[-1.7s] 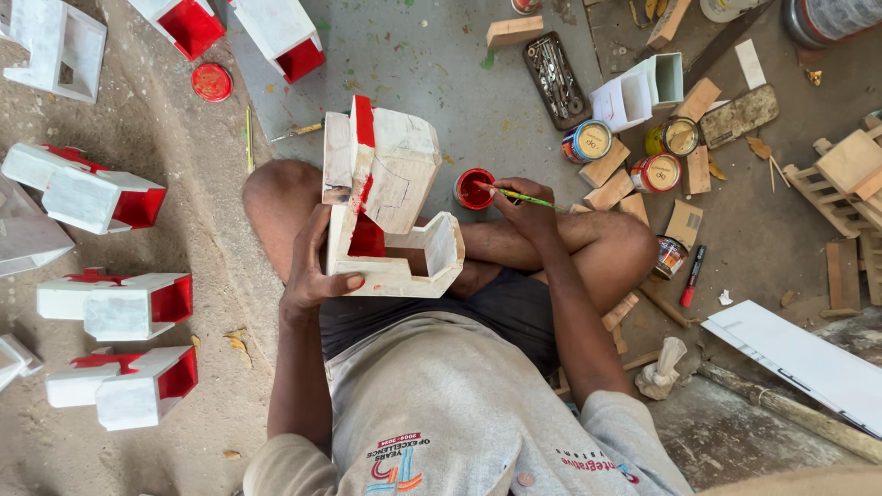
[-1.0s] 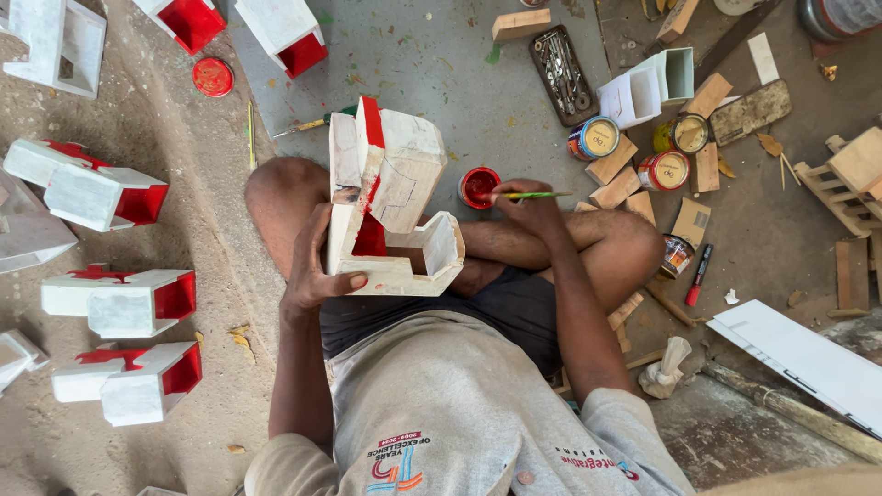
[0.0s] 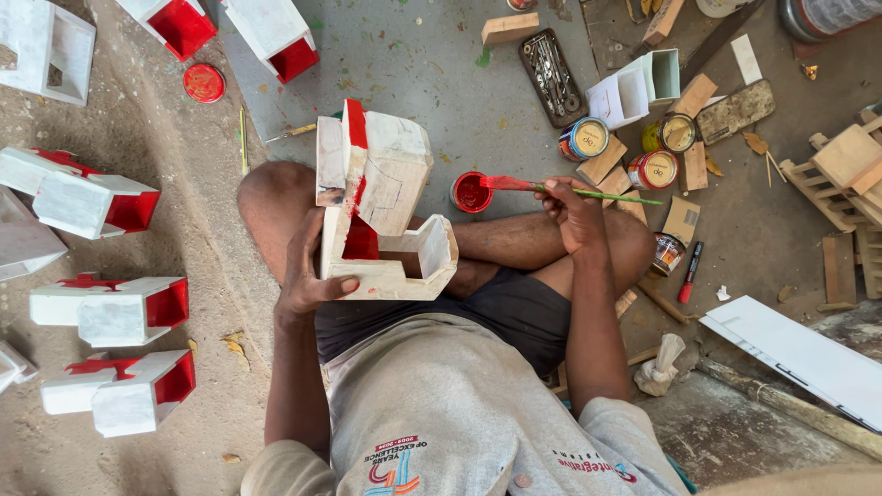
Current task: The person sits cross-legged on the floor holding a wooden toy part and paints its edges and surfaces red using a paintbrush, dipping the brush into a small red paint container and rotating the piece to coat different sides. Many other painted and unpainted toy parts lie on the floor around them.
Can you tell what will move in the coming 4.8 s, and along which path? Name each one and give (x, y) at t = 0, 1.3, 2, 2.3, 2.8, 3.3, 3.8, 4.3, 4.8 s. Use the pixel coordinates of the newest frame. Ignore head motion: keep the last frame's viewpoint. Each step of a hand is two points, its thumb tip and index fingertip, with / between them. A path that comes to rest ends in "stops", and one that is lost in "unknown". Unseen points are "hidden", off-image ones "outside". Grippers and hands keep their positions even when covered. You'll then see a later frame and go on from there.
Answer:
white and red wooden toy truck body: (376, 208) (419, 243) stops
green-handled paintbrush: (565, 190) (587, 276) (583, 303) (584, 298) (587, 293) (592, 293) (584, 318) (592, 320) (589, 331)
left hand: (351, 281)/(348, 204) (389, 313)/(380, 234) stops
right hand: (551, 183)/(547, 183) (594, 287)/(588, 263) (561, 299)/(568, 281) (560, 294)/(568, 279) (569, 290)/(573, 271) (575, 289)/(580, 273) (559, 309)/(564, 294) (567, 309)/(576, 294) (562, 319)/(572, 305)

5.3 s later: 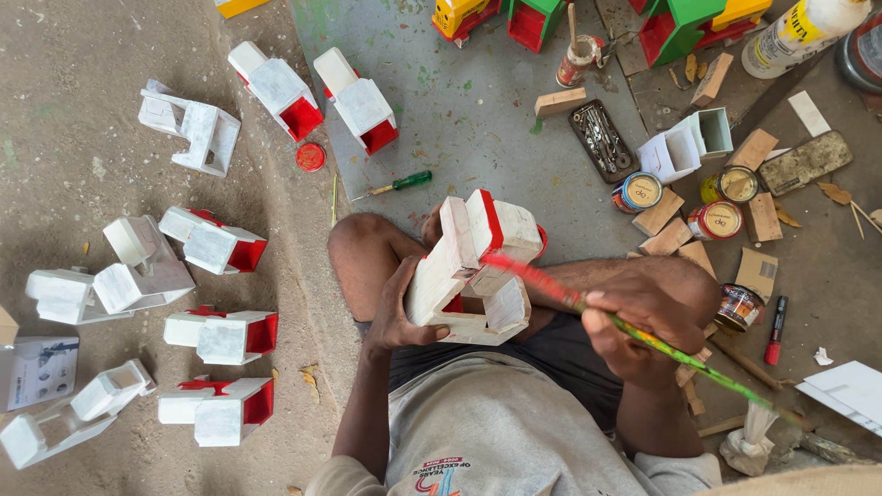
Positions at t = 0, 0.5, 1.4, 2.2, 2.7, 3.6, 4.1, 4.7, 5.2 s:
white and red wooden toy truck body: (473, 270) (469, 270) (468, 270) (465, 268) (463, 265) (424, 248) (434, 258) stops
green-handled paintbrush: (623, 327) (599, 353) (613, 338) (596, 342) (566, 357) (579, 265) (544, 261) (546, 257) (592, 252)
left hand: (440, 330)/(439, 262) (438, 330)/(436, 261) (437, 331)/(434, 260) (434, 331)/(430, 261) (431, 326)/(429, 259) (410, 301)/(405, 247) (417, 311)/(410, 258) stops
right hand: (591, 313)/(598, 299) (560, 333)/(568, 322) (583, 322)/(593, 305) (556, 317)/(565, 308) (537, 342)/(541, 328) (548, 254)/(553, 250) (516, 256)/(520, 246) (515, 264)/(519, 255) (566, 249)/(565, 248)

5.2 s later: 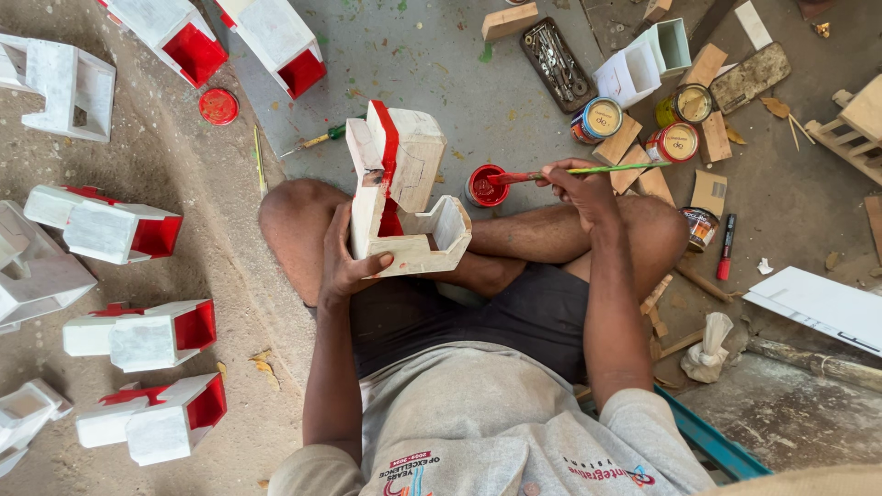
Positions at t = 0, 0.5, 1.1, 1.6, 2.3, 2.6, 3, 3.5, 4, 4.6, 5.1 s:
white and red wooden toy truck body: (401, 194) (400, 195) (400, 190) (397, 188) (398, 186) (397, 185) (395, 184) (392, 184) (393, 185) (383, 196) (386, 197)
green-handled paintbrush: (573, 171) (590, 184) (557, 210) (499, 236) (493, 237) (487, 247) (481, 259) (479, 252) (485, 230) (470, 217) (468, 220)
left hand: (389, 259)/(372, 200) (387, 259)/(371, 199) (386, 254)/(370, 194) (381, 252)/(369, 192) (382, 250)/(370, 193) (381, 250)/(369, 191) (381, 249)/(369, 192) (380, 249)/(367, 190) (380, 251)/(368, 194) (358, 253)/(365, 190) (362, 254)/(367, 191)
right hand: (546, 171)/(544, 170) (590, 174)/(584, 178) (572, 210)/(557, 197) (475, 228)/(475, 211) (465, 224)/(464, 206) (461, 234)/(460, 220) (444, 247)/(445, 236) (449, 233)/(453, 218) (453, 212)/(454, 198) (456, 212)/(451, 194) (446, 214)/(440, 199)

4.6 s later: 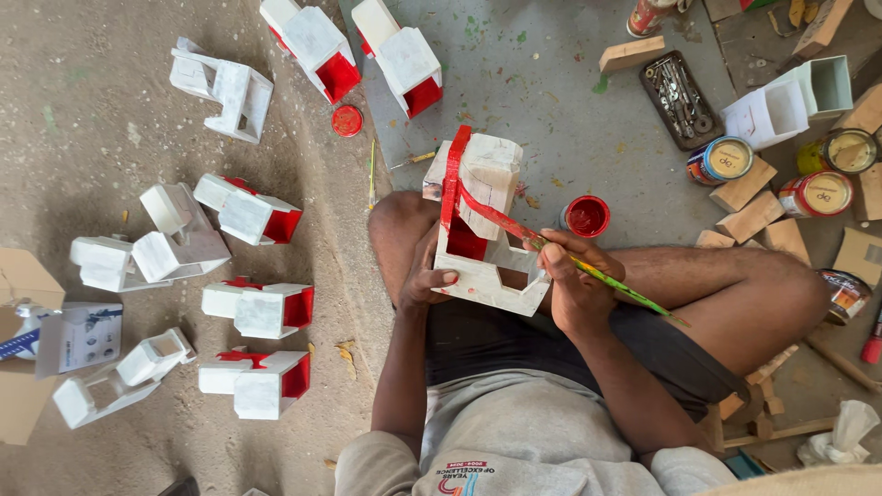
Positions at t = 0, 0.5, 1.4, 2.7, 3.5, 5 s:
white and red wooden toy truck body: (481, 225) (484, 226) (484, 225) (488, 224) (476, 236) (595, 268)
green-handled paintbrush: (568, 259) (566, 262) (561, 275) (583, 269) (643, 303) (723, 395)
left hand: (451, 276)/(464, 216) (454, 278)/(466, 217) (455, 279)/(466, 223) (454, 281)/(462, 223) (437, 286)/(461, 229) (458, 231)/(507, 181)
right hand: (553, 252)/(551, 233) (544, 252)/(539, 237) (524, 258)/(522, 242) (540, 246)/(544, 226) (631, 299)/(638, 265) (675, 443)/(683, 387)

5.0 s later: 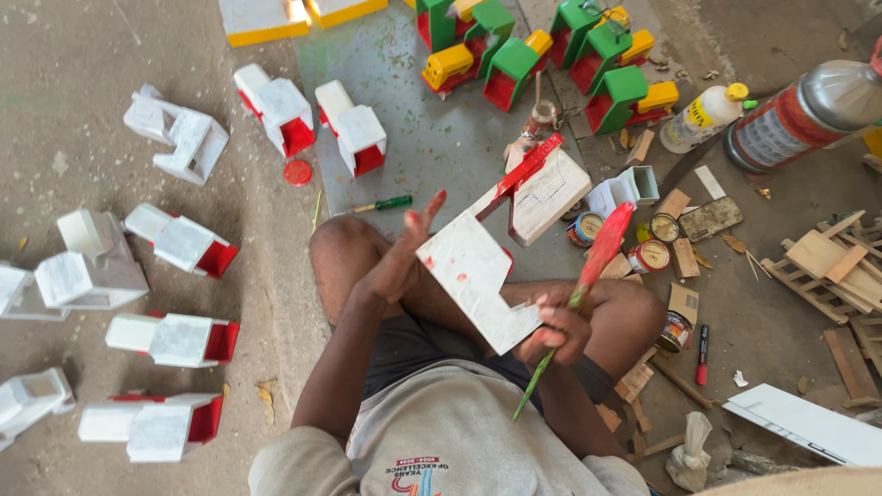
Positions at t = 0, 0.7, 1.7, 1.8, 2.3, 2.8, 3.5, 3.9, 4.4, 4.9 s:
white and red wooden toy truck body: (499, 241) (508, 248) (368, 168) (350, 167) (350, 194) (348, 201) (356, 207) (357, 210) hidden hidden
green-handled paintbrush: (572, 306) (620, 283) (615, 286) (608, 297) (589, 309) (585, 309) (597, 318) (601, 316) (602, 311) (597, 305)
left hand: (410, 215)/(441, 199) (468, 251)/(466, 181) (312, 181)/(359, 145) (307, 184)/(365, 141) (336, 157)/(377, 129) (338, 158)/(381, 127) (344, 160)/(392, 126) (343, 159)/(395, 125) unknown
right hand: (548, 338)/(552, 310) (626, 258)/(609, 251) (645, 285)/(608, 269) (636, 299)/(599, 279) (578, 303)/(564, 292) (562, 301)/(549, 293) (572, 311)/(561, 305) (572, 311)/(560, 306) (579, 305)/(566, 296) (562, 298)/(550, 289)

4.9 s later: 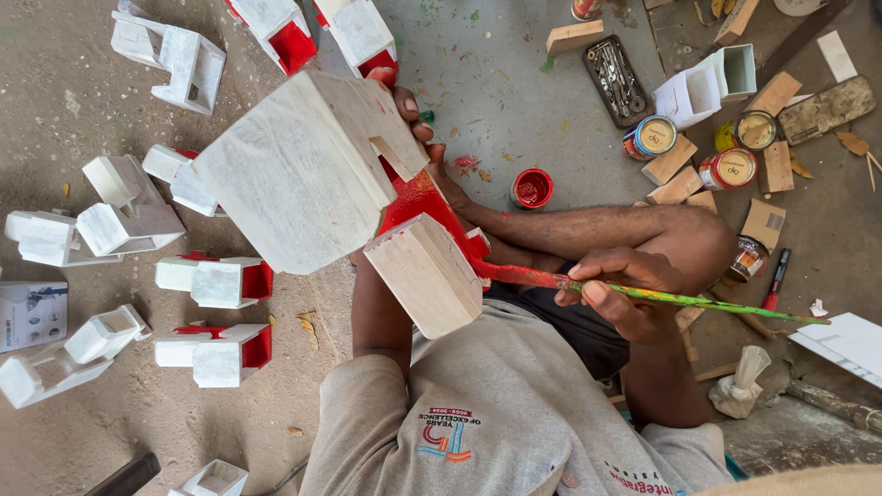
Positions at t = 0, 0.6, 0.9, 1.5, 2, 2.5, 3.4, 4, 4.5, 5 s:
green-handled paintbrush: (637, 293) (647, 304) (650, 315) (644, 326) (643, 333) (651, 340) (646, 331) (634, 331) (635, 343) (650, 320)
right hand: (594, 283)/(581, 270) (591, 294)/(582, 285) (595, 307)/(586, 296) (598, 314)/(588, 303) (604, 321)/(596, 305) (605, 322)/(595, 310) (602, 314)/(596, 303) (597, 316)/(591, 303) (592, 327)/(586, 317) (634, 311)/(616, 296)

